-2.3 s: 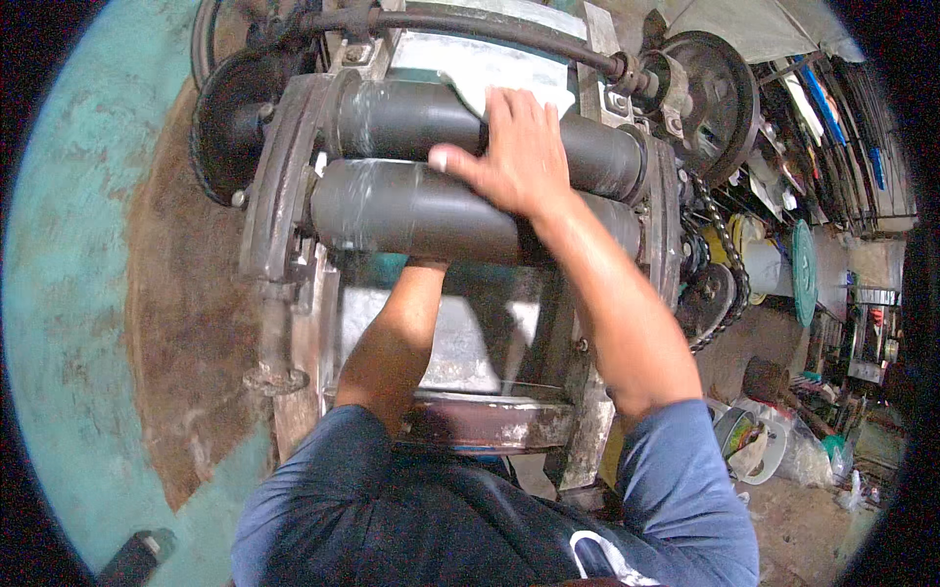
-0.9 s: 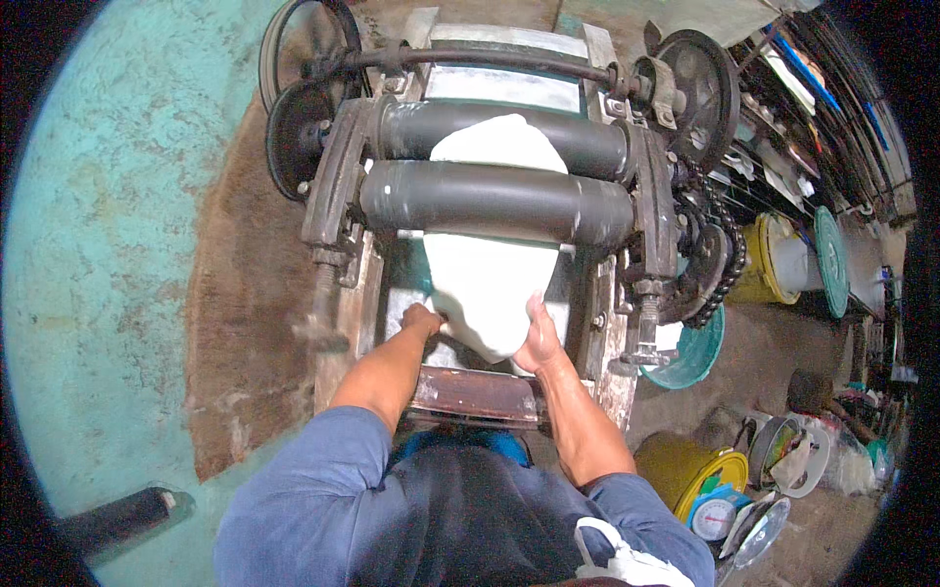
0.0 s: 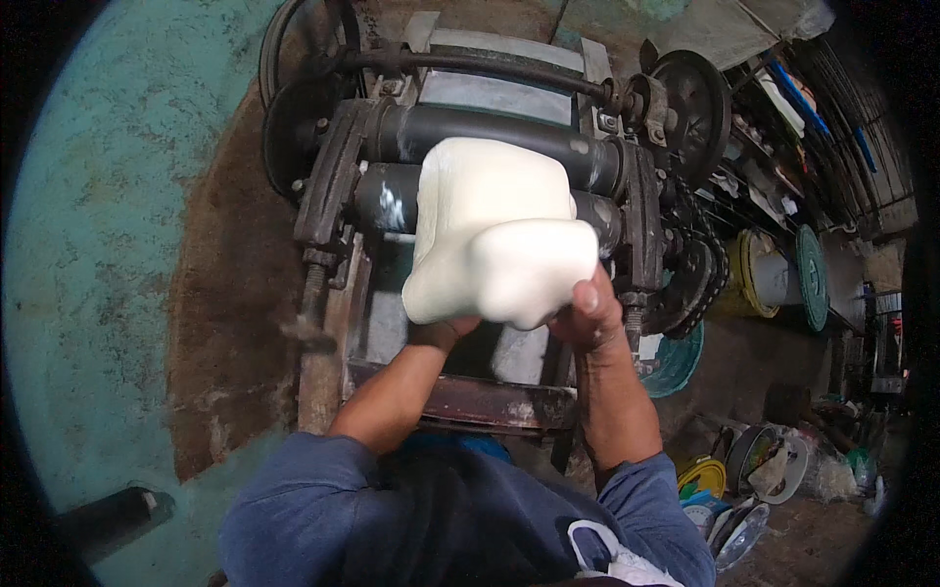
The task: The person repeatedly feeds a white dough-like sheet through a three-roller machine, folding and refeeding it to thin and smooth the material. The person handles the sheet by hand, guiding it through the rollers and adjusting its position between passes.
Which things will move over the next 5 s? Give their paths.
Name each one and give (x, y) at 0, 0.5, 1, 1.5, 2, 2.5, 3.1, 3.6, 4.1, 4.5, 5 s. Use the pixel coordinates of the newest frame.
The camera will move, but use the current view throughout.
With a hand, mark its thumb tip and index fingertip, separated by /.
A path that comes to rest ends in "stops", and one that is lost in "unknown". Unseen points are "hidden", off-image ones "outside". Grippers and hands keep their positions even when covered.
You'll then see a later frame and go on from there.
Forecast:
white dough sheet: (496, 235) (513, 197) (484, 271) (446, 347) (454, 294) (402, 361) (492, 301) (480, 264) (494, 267) (479, 229) (477, 167)
left hand: (447, 239)/(482, 230) (440, 182)/(468, 168) (446, 293)/(461, 285) (383, 411)/(409, 385) (385, 378)/(388, 355) (397, 417)/(448, 330) (501, 289)/(499, 199) (462, 293)/(474, 275) (503, 314)/(488, 284) (492, 286)/(483, 261) (437, 260)/(457, 261)
right hand: (589, 296)/(532, 225) (567, 236)/(556, 216) (517, 285)/(500, 282) (463, 293)/(453, 288) (494, 285)/(497, 265) (445, 446)/(454, 352) (517, 340)/(487, 290) (546, 160)/(492, 149) (500, 270)/(483, 272) (488, 238)/(518, 208) (444, 161)/(486, 125)

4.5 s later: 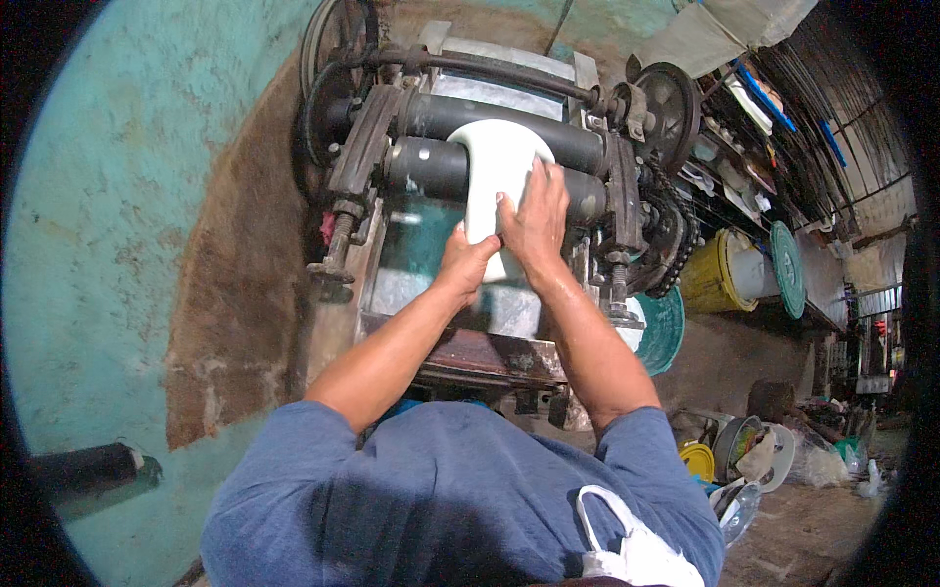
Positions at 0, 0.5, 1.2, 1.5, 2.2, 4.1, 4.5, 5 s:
white dough sheet: (496, 188) (495, 148) hidden hidden (515, 136) (605, 298) (487, 289) (462, 353)
left hand: (505, 236)/(496, 219) (452, 226)/(468, 231) unknown
right hand: (504, 192)/(529, 172) (467, 138)/(502, 114) (468, 104)/(485, 124) (470, 104)/(494, 116) (500, 264)/(525, 231) unknown

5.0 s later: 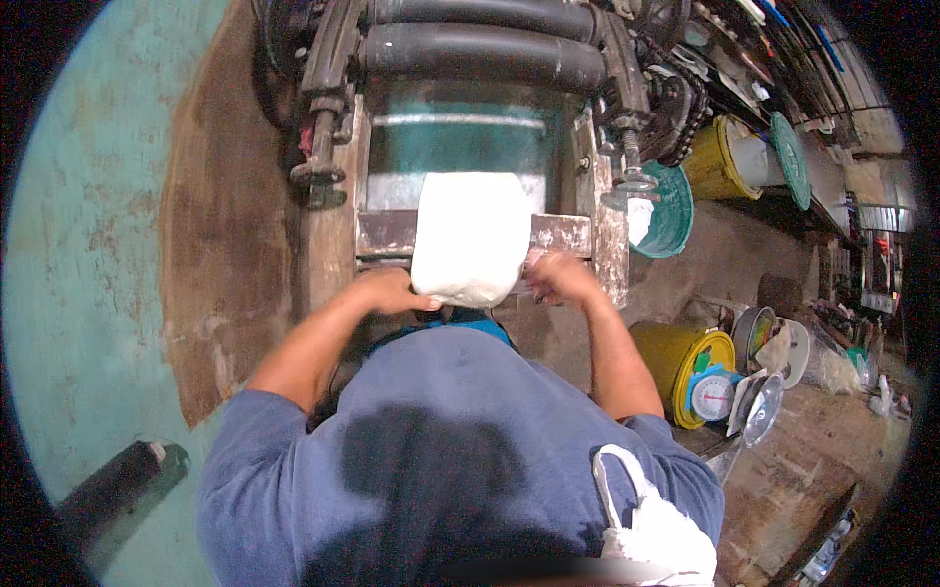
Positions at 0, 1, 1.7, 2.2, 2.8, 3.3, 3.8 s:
white dough sheet: (470, 239) (468, 242) (469, 243) (480, 231) outside outside (476, 93)
left hand: (427, 299)/(416, 287) (328, 159)/(298, 159) (430, 294)/(420, 283) (462, 255)/(469, 236) (416, 106)/(459, 115) (427, 47)/(452, 32) (444, 131)/(453, 130)
right hand: (532, 256)/(536, 263) (636, 169)/(639, 173) (480, 302)/(487, 277) (505, 246)/(497, 223) outside outside (532, 129)/(522, 134)

